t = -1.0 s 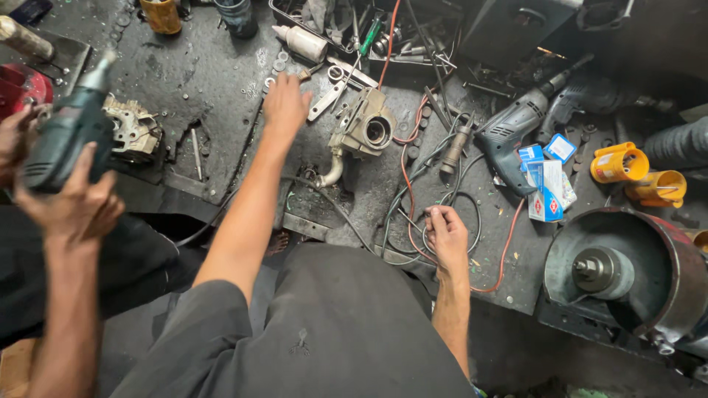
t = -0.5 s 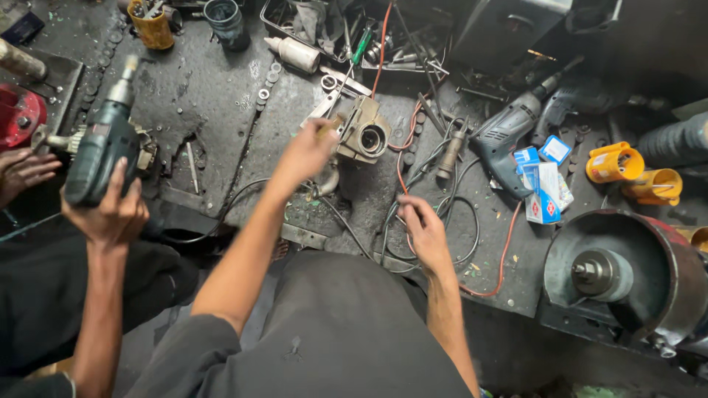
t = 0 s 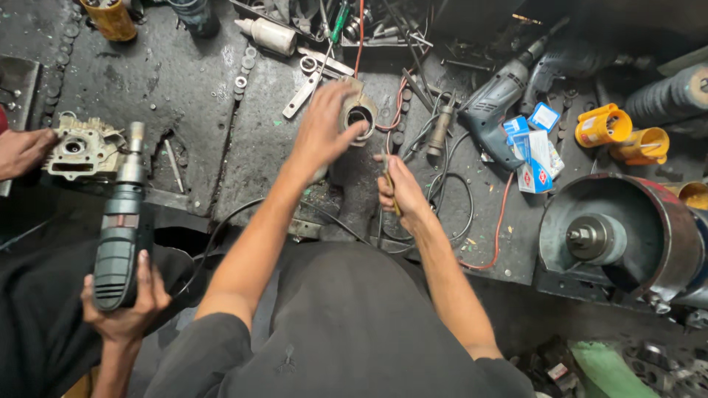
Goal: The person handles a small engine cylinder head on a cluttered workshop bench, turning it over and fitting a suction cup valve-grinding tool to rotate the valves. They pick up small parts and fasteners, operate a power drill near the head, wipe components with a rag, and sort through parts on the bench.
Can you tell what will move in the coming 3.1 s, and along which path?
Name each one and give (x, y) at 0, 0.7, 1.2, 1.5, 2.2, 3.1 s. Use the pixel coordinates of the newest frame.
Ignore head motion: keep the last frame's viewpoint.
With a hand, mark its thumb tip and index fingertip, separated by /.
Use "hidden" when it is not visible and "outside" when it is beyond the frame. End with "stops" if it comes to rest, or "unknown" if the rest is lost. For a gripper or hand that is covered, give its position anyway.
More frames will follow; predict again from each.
small yellow-handled pick tool: (391, 187) (371, 134) (374, 149) (377, 148) (380, 149) (373, 153)
left hand: (367, 127)/(353, 89) (371, 128)/(357, 74) (365, 130)/(358, 83) (367, 128)/(355, 87) (367, 126)/(357, 90) (361, 137)/(364, 83)
right hand: (394, 161)/(382, 163) (364, 133)/(374, 136) (360, 139)/(371, 145) (364, 137)/(375, 143) (364, 135)/(373, 144) (358, 143)/(365, 150)

